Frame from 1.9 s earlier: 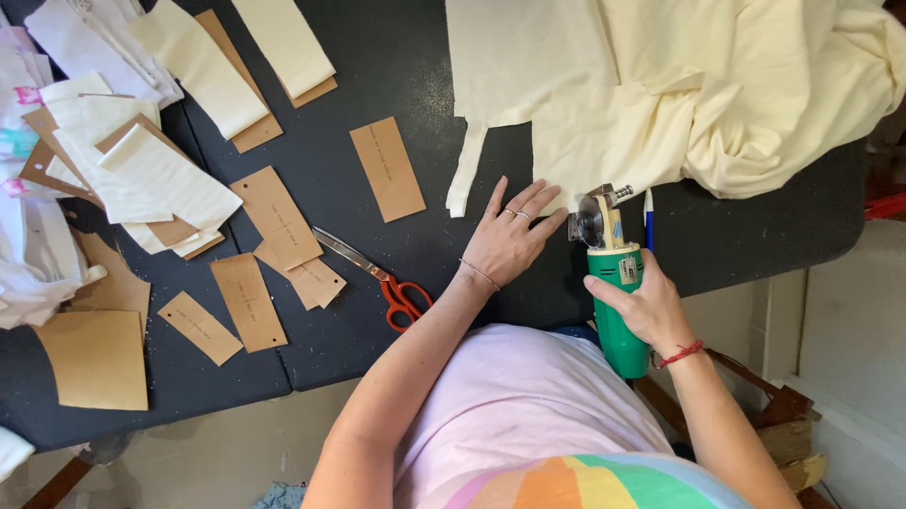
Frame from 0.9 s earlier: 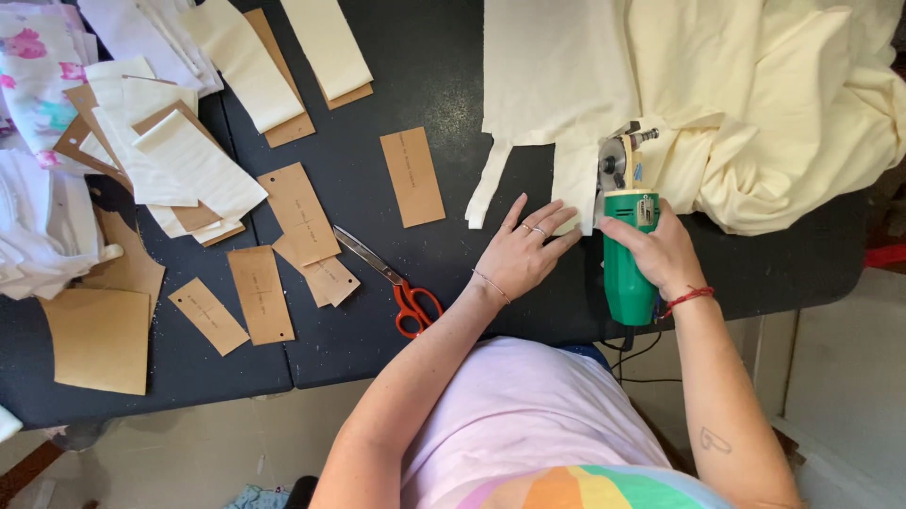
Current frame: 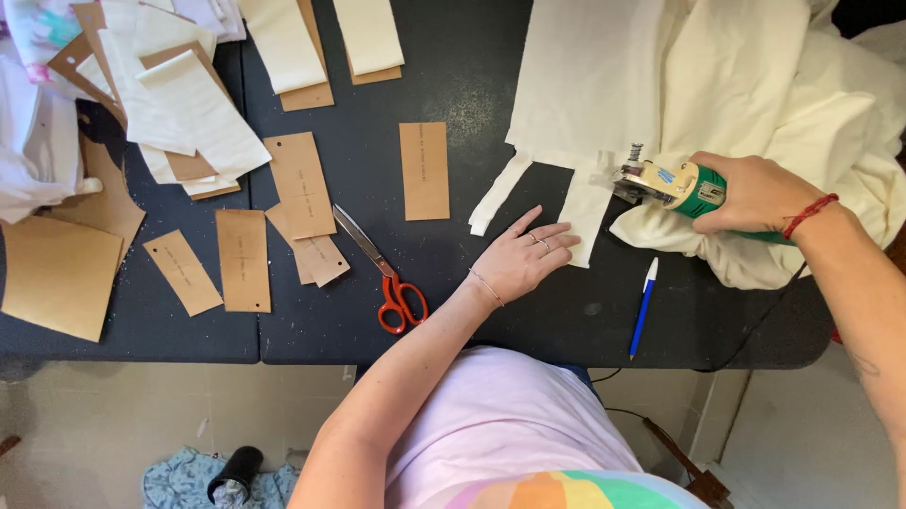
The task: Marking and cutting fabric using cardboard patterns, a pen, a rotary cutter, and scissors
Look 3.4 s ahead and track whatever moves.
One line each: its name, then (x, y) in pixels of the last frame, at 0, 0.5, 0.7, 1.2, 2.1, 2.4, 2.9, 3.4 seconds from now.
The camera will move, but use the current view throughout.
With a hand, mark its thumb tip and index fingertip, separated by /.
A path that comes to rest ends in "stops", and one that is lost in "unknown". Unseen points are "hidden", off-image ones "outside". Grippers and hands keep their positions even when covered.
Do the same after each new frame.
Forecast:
green electric rotary cutter: (694, 191) (629, 179) (612, 201) (563, 362) (406, 378) (545, 402) (764, 424) (817, 357)
large cream fabric: (715, 120) (715, 120) (715, 120) (715, 120) (715, 120) (715, 120) (762, 154) (835, 155)
folded cream fabric rectangle: (585, 221) (581, 224) (551, 252) (423, 168) (151, 89) stops
left hand: (562, 253)/(566, 255) (560, 254)/(558, 261) (527, 237)/(532, 240) (435, 210)/(419, 192) (70, 83)/outside (338, 154)/(343, 142) (601, 183)/(588, 158) (584, 176)/(553, 190)
right hand: (700, 230)/(688, 180) (649, 211)/(635, 160) (621, 233)/(621, 184) (566, 346)/(583, 320) (476, 346)/(513, 306) (559, 372)/(601, 363) (686, 382)/(722, 378) (718, 366)/(777, 340)

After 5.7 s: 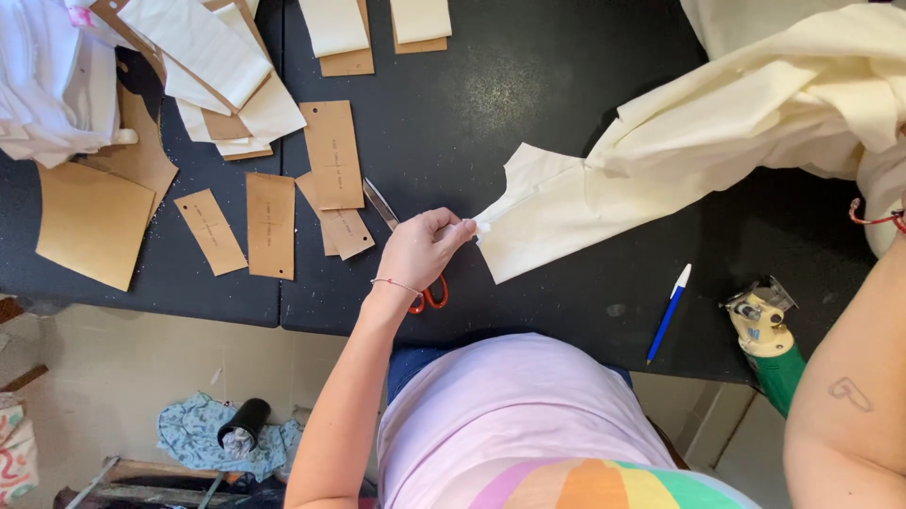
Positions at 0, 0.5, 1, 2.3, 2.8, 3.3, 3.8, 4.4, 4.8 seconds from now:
blue pen with white cap: (668, 314) (668, 314) (668, 314) (636, 282) (622, 286) (604, 268) (565, 223) (582, 218) (578, 218)
large cream fabric: (750, 113) (750, 116) (742, 116) (727, 192) stops
small cardboard pattern: (211, 232) (211, 232) (211, 232) (211, 232) (211, 232) (196, 235) (504, 249) (536, 235) (535, 234)
cardboard pattern with hole: (344, 229) (344, 229) (344, 229) (323, 223) (311, 218) (323, 218) stops
narrow cardboard pattern: (330, 243) (330, 243) (330, 243) hidden (345, 236) (353, 253) stops
left hand: (471, 224)/(468, 239) (470, 219)/(460, 230) (462, 218)/(450, 196) (335, 263)/(327, 258) (347, 265)/(292, 244) (224, 255)/(186, 258) (508, 288)/(500, 279) (492, 275)/(497, 249) (507, 272)/(504, 225)

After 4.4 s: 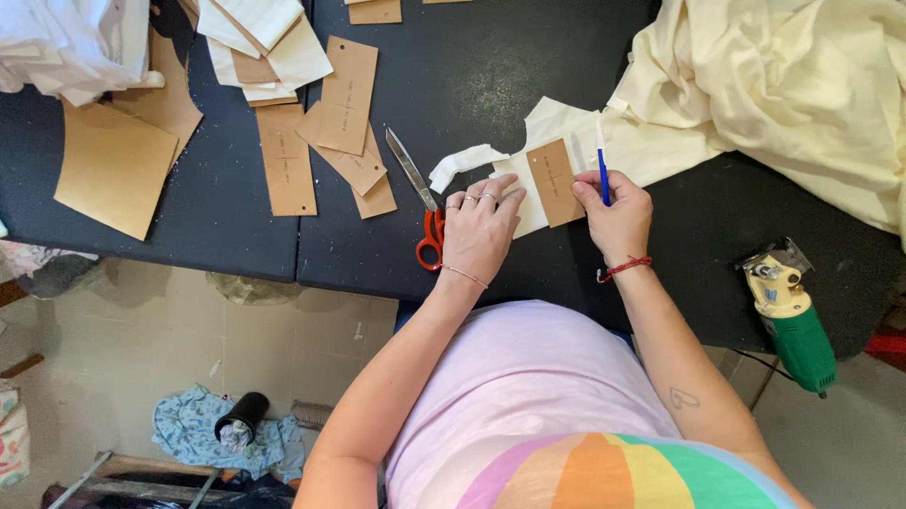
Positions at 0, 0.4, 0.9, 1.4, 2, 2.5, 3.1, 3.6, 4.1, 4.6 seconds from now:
blue pen with white cap: (602, 167) (598, 166) (591, 167) (650, 158) (574, 190) (580, 203) (601, 263) (640, 268) (600, 213) (611, 203)
small cardboard pattern: (556, 182) (556, 179) (553, 180) (554, 179) (544, 163) (549, 177) (549, 177) (549, 177) (548, 174) (564, 172)
long cardboard pattern: (286, 160) (286, 160) (286, 160) (286, 160) (286, 160) (286, 160) (286, 160) (277, 133) (279, 163) (428, 164)
left hand: (513, 220)/(521, 189) (528, 218)/(528, 164) (533, 216)/(536, 165) (543, 217)/(550, 171) (555, 215)/(556, 214) (520, 179)/(531, 176) (525, 175)/(534, 170) (327, 158)/(309, 144) (297, 184)/(248, 172) (417, 193)/(391, 162)
right hand: (580, 185)/(584, 179) (580, 181)/(582, 174) (569, 182)/(574, 175) (630, 158)/(617, 167) (549, 182)/(541, 167) (554, 190)/(547, 183) (573, 247)/(566, 239) (608, 248)/(597, 250) (553, 211)/(575, 179) (562, 209)/(593, 183)

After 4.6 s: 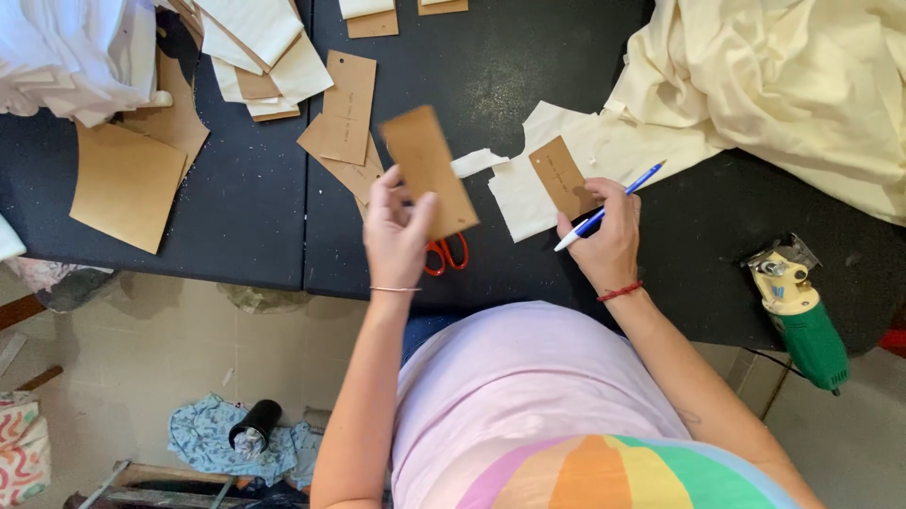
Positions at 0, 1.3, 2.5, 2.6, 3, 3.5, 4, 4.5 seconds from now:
green electric rotary cutter: (798, 311) (798, 311) (798, 311) (798, 311) (793, 305) (782, 349) (597, 302) (589, 275)
blue pen with white cap: (610, 206) (616, 196) (659, 284) (685, 283) (682, 244) stops
small cardboard pattern: (563, 177) (651, 172) stops
long cardboard pattern: (429, 173) (558, 192) (560, 198) (562, 196) (555, 183) (416, 148) stops
left hand: (418, 202)/(393, 172) (530, 196)/(534, 196) (564, 236)/(562, 186) (568, 256)/(575, 184) (563, 220)/(571, 215) (457, 225)/(457, 210) (525, 244)/(523, 243) (522, 244)/(519, 246)
right hand: (563, 214)/(591, 188) (575, 193)/(588, 188) (624, 260)/(623, 262) (639, 271)/(647, 287) (773, 332)/(836, 310) (782, 371)/(770, 340) (566, 323)/(599, 301) (555, 291)/(593, 271)

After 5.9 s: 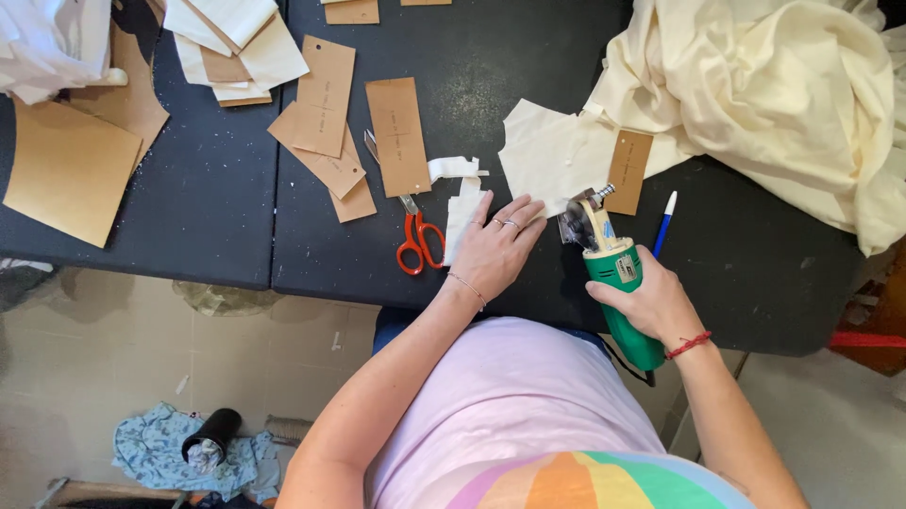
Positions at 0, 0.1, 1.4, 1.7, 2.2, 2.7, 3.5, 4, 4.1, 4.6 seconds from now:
green electric rotary cutter: (614, 276) (613, 271) (571, 145) (621, 246) (601, 241) (591, 229) (571, 212) (562, 206) (566, 208) (716, 282)
small cream fabric rectangle: hidden hidden (528, 179) (489, 224) (499, 206) (488, 208) (485, 212) (481, 216) (484, 217) (496, 234)
left hand: (533, 237)/(544, 222) (531, 237)/(543, 221) (527, 248)/(532, 232) (468, 251)/(463, 254) (502, 242)/(511, 226) (499, 242)/(511, 227) (501, 242)/(512, 227) (505, 240)/(513, 228) (504, 246)/(514, 228) (495, 221)/(505, 185)
right hand: (586, 288)/(618, 265) (582, 282)/(616, 259) (541, 164)/(574, 138) (605, 275)/(617, 230) (586, 272)/(605, 231) (571, 262)/(589, 218) (556, 246)/(576, 203) (546, 241)/(565, 195) (553, 249)/(571, 200) (690, 312)/(745, 298)

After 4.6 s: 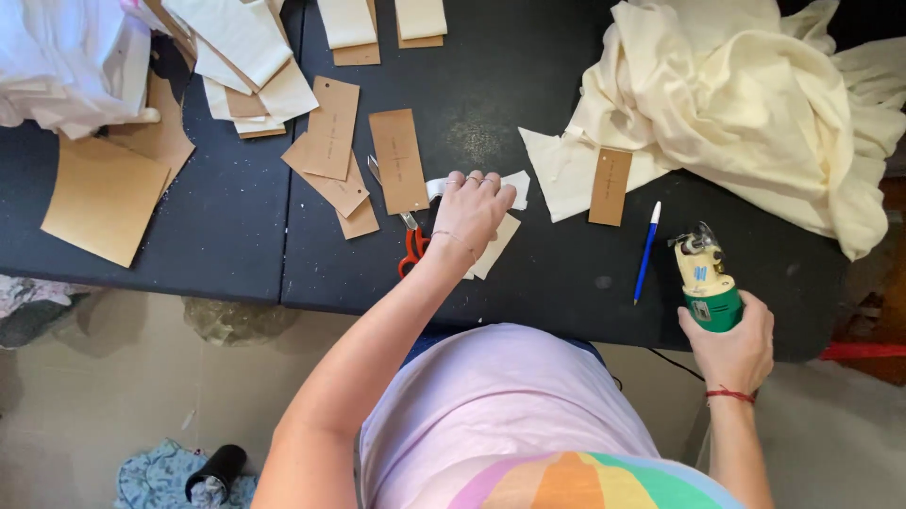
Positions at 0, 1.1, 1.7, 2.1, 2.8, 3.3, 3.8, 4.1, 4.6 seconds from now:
green electric rotary cutter: (706, 286) (714, 311) stops
red-handled scissors: (409, 223) (421, 255) (460, 313) (454, 314) (497, 279) (673, 295) (783, 322) (756, 301) (782, 277)
small cardboard pattern: (610, 187) (610, 187) (610, 187) (610, 187) (610, 187) (610, 187) (626, 162) (550, 184) hidden
small cream fabric rectangle: (494, 246) (321, 248) (339, 211) (366, 224) (442, 235) (610, 213) (617, 203) (578, 202) (268, 38)
left hand: (492, 235)/(500, 200) (319, 240)/(330, 219) (343, 206)/(342, 182) (376, 215)/(368, 187) (458, 234)/(443, 203) (621, 213)/(624, 180) (615, 186)/(620, 147) (569, 199)/(553, 194) (285, 70)/(216, 98)
right hand: (683, 314)/(734, 297) (433, 297)/(432, 260) (469, 381)/(463, 344) (476, 372)/(449, 331) (517, 338)/(489, 303) (653, 323)/(645, 303) (767, 353)/(777, 335) (735, 327)/(751, 313) (748, 288)/(758, 278)

